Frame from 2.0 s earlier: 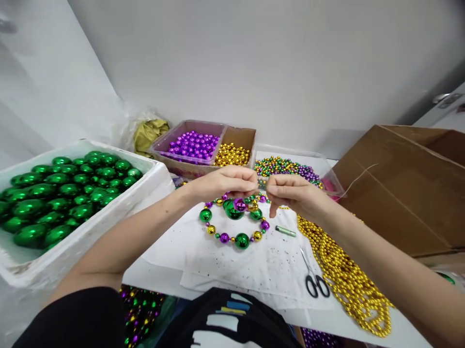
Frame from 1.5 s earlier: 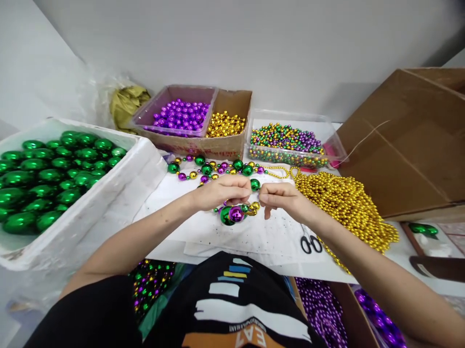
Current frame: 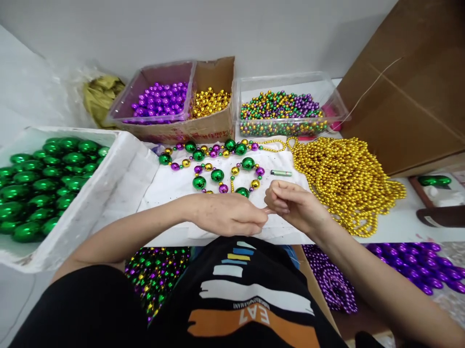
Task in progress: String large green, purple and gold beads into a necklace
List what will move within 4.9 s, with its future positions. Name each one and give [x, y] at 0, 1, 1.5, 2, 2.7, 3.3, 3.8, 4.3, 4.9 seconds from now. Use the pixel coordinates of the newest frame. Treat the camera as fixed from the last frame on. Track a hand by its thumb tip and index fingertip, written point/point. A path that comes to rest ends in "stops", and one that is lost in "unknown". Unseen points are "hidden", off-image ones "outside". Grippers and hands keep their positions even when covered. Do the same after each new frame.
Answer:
green, purple and gold bead necklace: [232, 181] [227, 190] [227, 190] [237, 204] [221, 163] [180, 126] [186, 111] [182, 123] [192, 128]
left hand: [261, 229]/[245, 232] [229, 204]/[223, 211] [234, 214]/[226, 223] [273, 213]/[256, 210] unknown
right hand: [271, 188]/[282, 200] [253, 204]/[256, 214] [249, 208]/[251, 219] [284, 197]/[291, 212] unknown

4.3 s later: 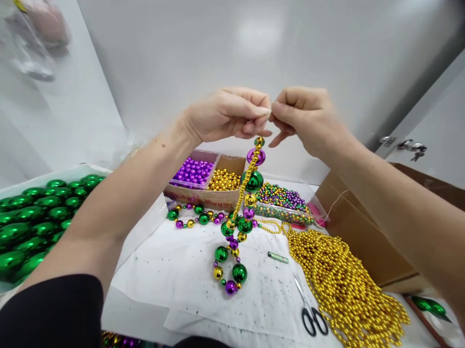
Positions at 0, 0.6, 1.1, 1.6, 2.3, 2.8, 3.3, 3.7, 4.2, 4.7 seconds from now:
green, purple and gold bead necklace: [243, 215] [244, 216] [271, 185] [251, 180] [240, 205] [248, 194] [260, 187] [227, 267] [223, 275] [225, 279]
right hand: [260, 101]/[278, 120] [277, 105]/[292, 120] unknown

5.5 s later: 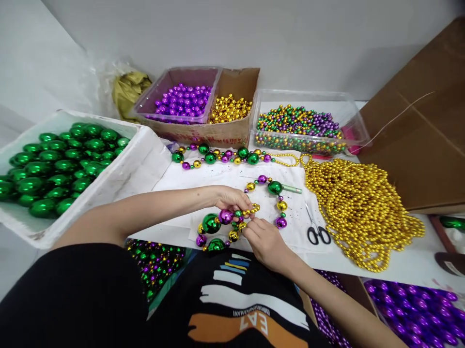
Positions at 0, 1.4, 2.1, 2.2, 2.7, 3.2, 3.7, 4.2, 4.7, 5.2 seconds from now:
green, purple and gold bead necklace: [236, 217] [238, 187] [232, 189] [224, 195] [223, 198] [217, 195] [209, 202] [229, 201] [235, 199] [242, 197]
left hand: [252, 216]/[250, 215] [261, 132]/[254, 137] [206, 199]/[210, 192] [203, 205]/[206, 200] [198, 221]/[202, 218] [193, 231]/[201, 224] [184, 214]/[188, 209] [212, 195]/[213, 194] [237, 202]/[234, 197] [241, 196]/[238, 193]
right hand: [249, 233]/[245, 241] [260, 152]/[256, 134] [236, 185]/[234, 192] [225, 188]/[224, 195] [205, 195]/[210, 205] [196, 213]/[201, 219] [202, 189]/[211, 199] [231, 192]/[233, 202] [238, 199]/[240, 209] [251, 197]/[253, 204]

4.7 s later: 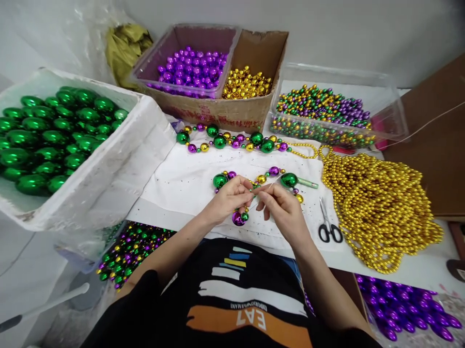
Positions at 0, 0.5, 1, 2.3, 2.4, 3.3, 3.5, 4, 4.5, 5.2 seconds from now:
green, purple and gold bead necklace: [254, 191] [261, 190] [261, 187] [261, 191] [262, 191] [262, 192] [262, 190] [264, 190] [263, 192] [261, 193]
left hand: [256, 194]/[251, 188] [262, 188]/[257, 184] [270, 190]/[266, 180] [277, 198]/[265, 196] [277, 197]/[264, 196] [264, 188]/[264, 190] [264, 184]/[263, 178] [267, 201]/[262, 196] [264, 185]/[258, 192] [260, 189]/[268, 182]
right hand: [259, 191]/[259, 203] [273, 190]/[273, 199] [272, 192]/[271, 199] [266, 188]/[269, 194] [266, 189]/[269, 196] [268, 191]/[263, 194] [269, 191]/[260, 194] [268, 197]/[267, 199] [266, 197]/[266, 202] [268, 198]/[260, 196]

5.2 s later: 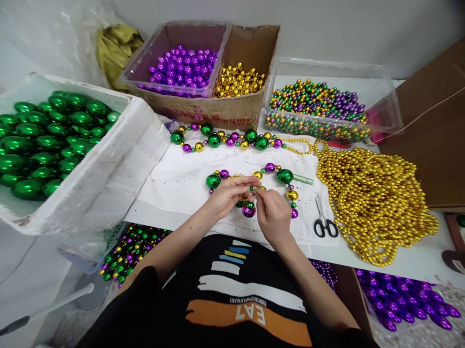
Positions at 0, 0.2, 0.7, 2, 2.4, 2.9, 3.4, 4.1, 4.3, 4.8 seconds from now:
left hand: [252, 187]/[260, 180] [251, 189]/[258, 180] [256, 197]/[254, 194] [256, 201]/[251, 205] [249, 189]/[253, 185] [255, 189]/[250, 193] [259, 198]/[255, 195] [257, 201]/[249, 202] [257, 197]/[248, 199] [253, 191]/[242, 191]
right hand: [260, 196]/[251, 193] [259, 197]/[249, 195] [258, 199]/[257, 202] [259, 199]/[264, 200] [259, 198]/[261, 199] [254, 199]/[255, 200] [253, 201]/[256, 203] [254, 199]/[254, 205] [256, 199]/[257, 205] [249, 196]/[247, 195]

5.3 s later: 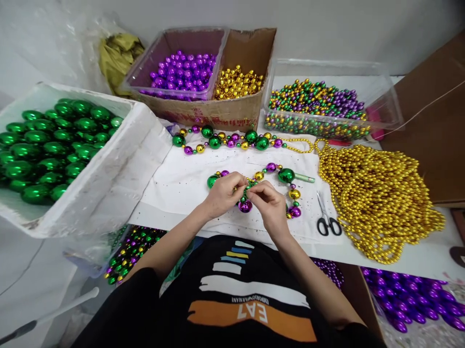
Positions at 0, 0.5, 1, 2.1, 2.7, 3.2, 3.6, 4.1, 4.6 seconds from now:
green, purple and gold bead necklace: [253, 188] [253, 190] [249, 190] [227, 189] [237, 198] [242, 197] [248, 197] stops
left hand: [245, 186]/[242, 191] [244, 180]/[241, 183] [238, 184]/[237, 187] [194, 159]/[189, 181] [220, 168]/[215, 177] [234, 165]/[229, 172] [249, 180]/[245, 181] [247, 174]/[244, 179] [243, 177]/[246, 166]
right hand: [247, 192]/[248, 196] [249, 184]/[246, 184] [258, 187]/[260, 188] [272, 171]/[281, 179] [252, 179]/[258, 182] [251, 177]/[254, 180] [244, 169]/[248, 172] [245, 179]/[251, 171] [244, 178]/[246, 180]

